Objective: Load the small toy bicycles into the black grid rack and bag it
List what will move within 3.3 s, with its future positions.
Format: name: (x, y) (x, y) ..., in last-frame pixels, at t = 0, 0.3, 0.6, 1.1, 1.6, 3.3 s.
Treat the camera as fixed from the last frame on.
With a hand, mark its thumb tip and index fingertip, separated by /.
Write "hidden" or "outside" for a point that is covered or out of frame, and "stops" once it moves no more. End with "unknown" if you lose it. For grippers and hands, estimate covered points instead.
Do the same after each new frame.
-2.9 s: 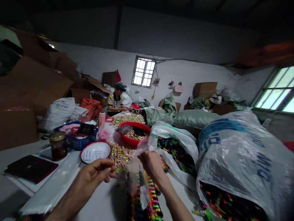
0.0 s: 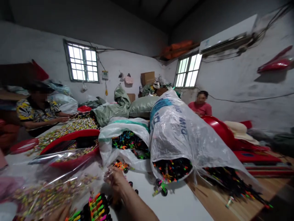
clear plastic bag: (62, 183) (74, 191) (80, 218) outside outside outside
black rack loaded with toy bicycles: (92, 210) (92, 210) outside outside outside outside
right hand: (105, 168)/(104, 172) (104, 178)/(106, 183) (112, 207)/(107, 210) outside outside outside

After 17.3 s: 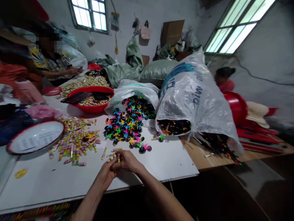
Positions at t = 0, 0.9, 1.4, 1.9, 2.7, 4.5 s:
handful of small candy tubes: (114, 159) (128, 171) (120, 162) (117, 167) (110, 174) (115, 166)
pink toy bicycle: hidden hidden (135, 147) (129, 165) (127, 169) (173, 143)
right hand: (113, 164)/(115, 155) (161, 151)/(159, 152) (140, 149)/(137, 147) (130, 164)/(130, 158) (127, 163)/(129, 170) (129, 162)/(129, 166)

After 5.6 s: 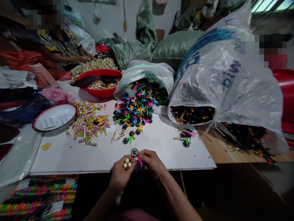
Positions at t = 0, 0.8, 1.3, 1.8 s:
handful of small candy tubes: (128, 163) (129, 155) (128, 154) hidden
pink toy bicycle: (138, 158) (184, 126) stops
pink toy bicycle: hidden (147, 120) (147, 135) (142, 146)
left hand: (136, 161)/(135, 160) (134, 151)/(134, 148) (134, 148)/(135, 148) unknown
right hand: (138, 155)/(139, 158) (150, 123)/(150, 122) (149, 135)/(149, 133) (141, 150)/(142, 150)

